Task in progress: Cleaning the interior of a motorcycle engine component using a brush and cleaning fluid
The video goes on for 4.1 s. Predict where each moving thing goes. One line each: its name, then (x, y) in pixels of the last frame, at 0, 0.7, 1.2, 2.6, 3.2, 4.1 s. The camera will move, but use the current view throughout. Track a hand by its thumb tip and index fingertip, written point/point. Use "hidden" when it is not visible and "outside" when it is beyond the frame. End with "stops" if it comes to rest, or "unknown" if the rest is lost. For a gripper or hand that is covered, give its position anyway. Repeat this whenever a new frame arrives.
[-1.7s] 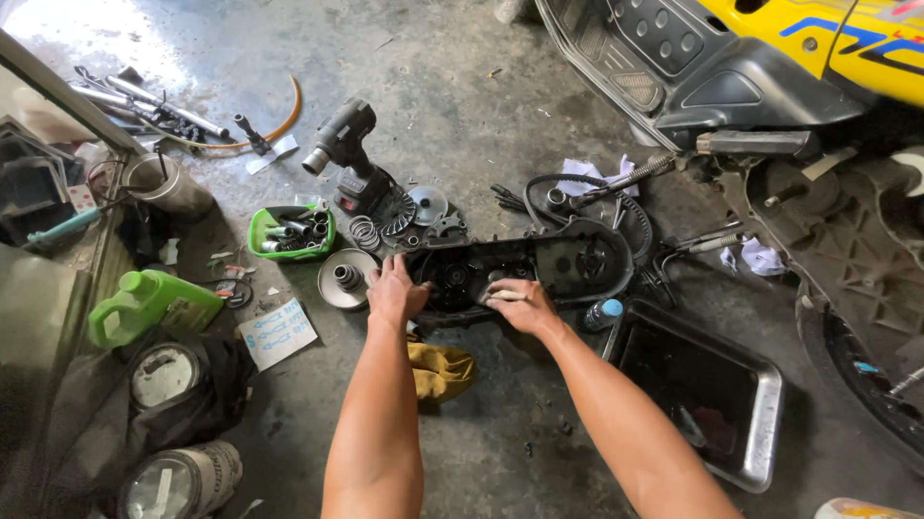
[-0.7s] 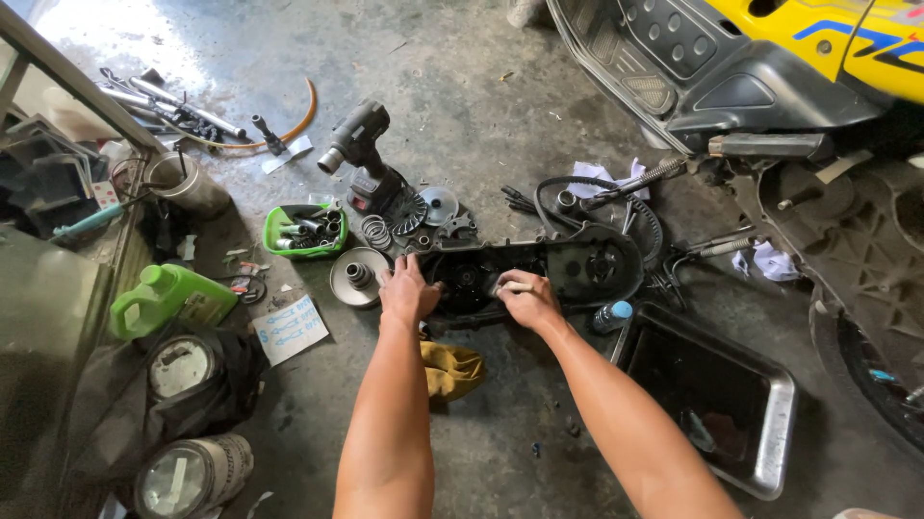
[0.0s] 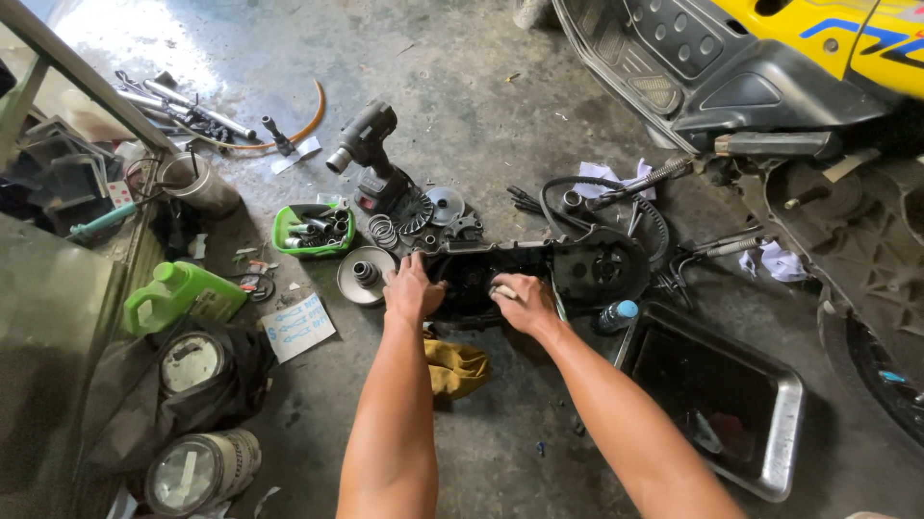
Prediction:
wooden-handled cleaning brush: (501, 290) (486, 324) (489, 319) (516, 291) (510, 283) (527, 283)
right hand: (492, 297)/(490, 286) (482, 324)/(484, 313) (486, 315)/(486, 299) (511, 295)/(501, 288) (499, 286)/(498, 278) (514, 285)/(513, 275)

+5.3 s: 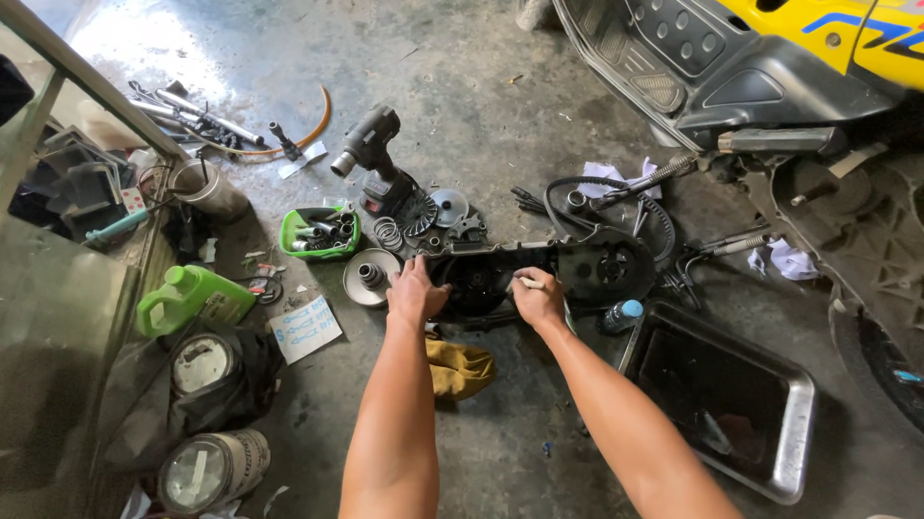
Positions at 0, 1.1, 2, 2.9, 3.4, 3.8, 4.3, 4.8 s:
wooden-handled cleaning brush: (525, 281) (501, 279) (498, 273) (502, 271) (533, 276) (538, 268) (532, 269) (529, 274)
right hand: (514, 281)/(513, 276) (498, 286)/(496, 275) (496, 280)/(500, 274) (495, 279)/(501, 276) (517, 286)/(521, 272) (522, 274)/(528, 261) (519, 271)/(523, 261) (517, 286)/(518, 271)

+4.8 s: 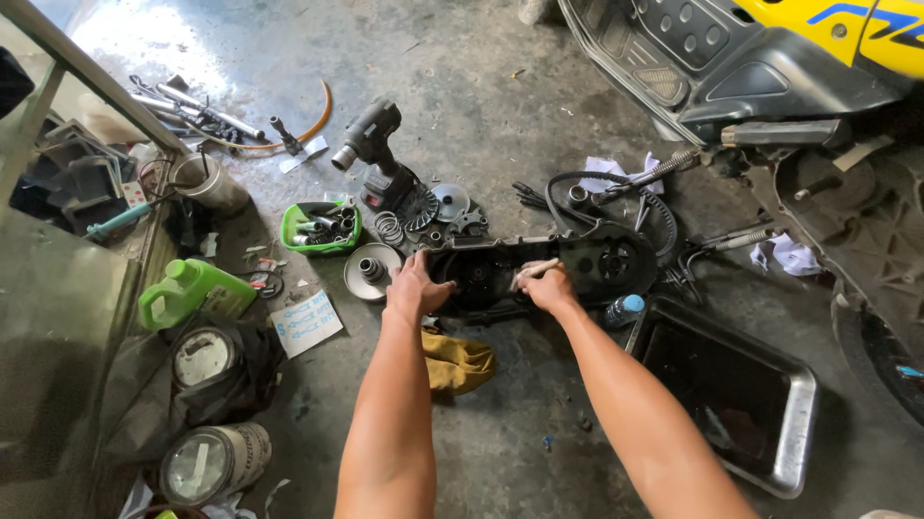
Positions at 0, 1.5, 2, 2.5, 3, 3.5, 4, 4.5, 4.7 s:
wooden-handled cleaning brush: (531, 272) (515, 266) (515, 274) (517, 268) (515, 275) (509, 285) (506, 288) stops
right hand: (520, 284)/(521, 269) (508, 272)/(513, 272) (513, 277)/(508, 277) (518, 266)/(509, 273) (512, 279)/(509, 278) (503, 290)/(504, 286) (498, 295)/(498, 291) stops

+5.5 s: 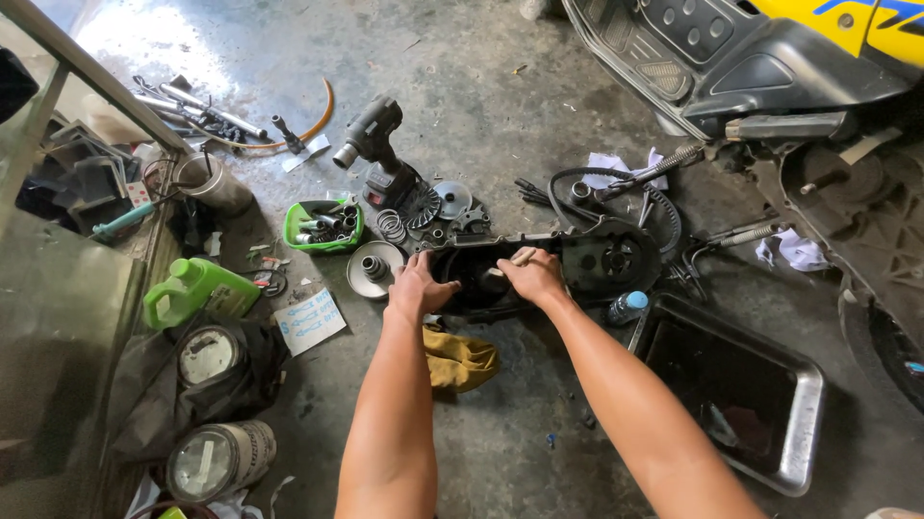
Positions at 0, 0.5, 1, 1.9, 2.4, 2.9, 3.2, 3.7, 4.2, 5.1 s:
right hand: (501, 267)/(508, 267) (512, 256)/(515, 264) (495, 262)/(502, 276) (490, 254)/(499, 271) (496, 259)/(510, 269) (502, 247)/(515, 259) (507, 252)/(519, 262) (492, 258)/(500, 277) (505, 261)/(516, 271) (500, 250)/(505, 270)

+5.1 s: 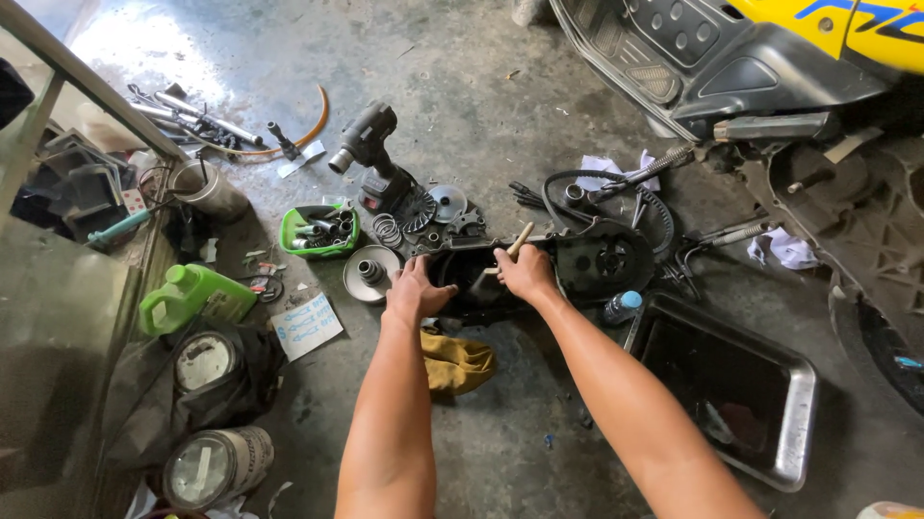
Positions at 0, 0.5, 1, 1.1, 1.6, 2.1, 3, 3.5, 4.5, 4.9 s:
wooden-handled cleaning brush: (505, 259) (510, 261) (520, 253) (509, 254) (505, 266) (497, 264) (495, 271) (493, 277) (498, 301) (492, 323)
right hand: (496, 255)/(501, 275) (499, 260)/(511, 270) (510, 249)/(521, 260) (500, 249)/(506, 263) (494, 263)/(506, 274) (486, 262)/(491, 269) (486, 273)/(491, 275) (488, 280)/(491, 277) (494, 309)/(496, 299) (484, 320)/(486, 310)

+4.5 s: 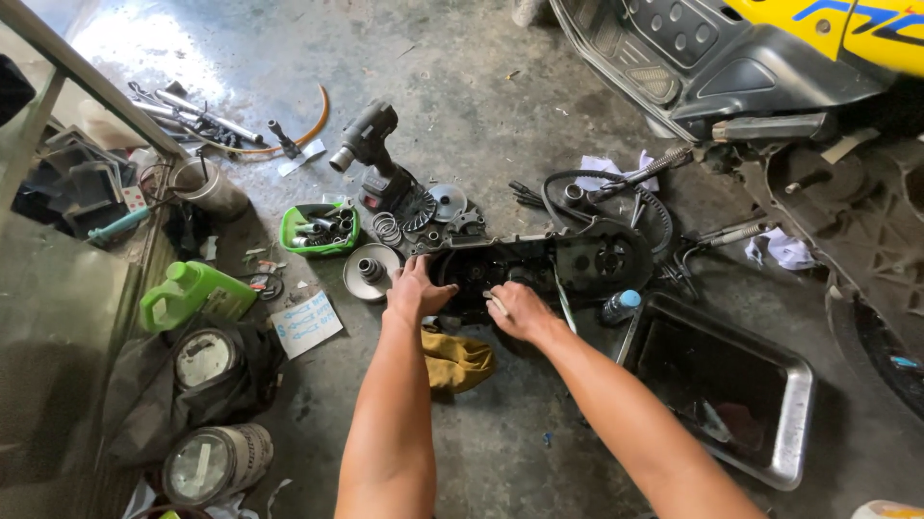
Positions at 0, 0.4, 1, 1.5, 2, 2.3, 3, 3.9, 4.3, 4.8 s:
wooden-handled cleaning brush: (495, 300) (489, 322) (490, 327) (498, 317) (493, 305) (510, 290) (495, 307) (501, 299) (499, 301) (494, 319)
right hand: (491, 308)/(493, 298) (481, 319)/(484, 309) (487, 326)/(486, 313) (495, 318)/(493, 306) (487, 309)/(483, 302) (502, 296)/(500, 287) (491, 312)/(488, 304) (497, 303)/(494, 295) (493, 303)/(490, 296) (488, 316)/(488, 306)

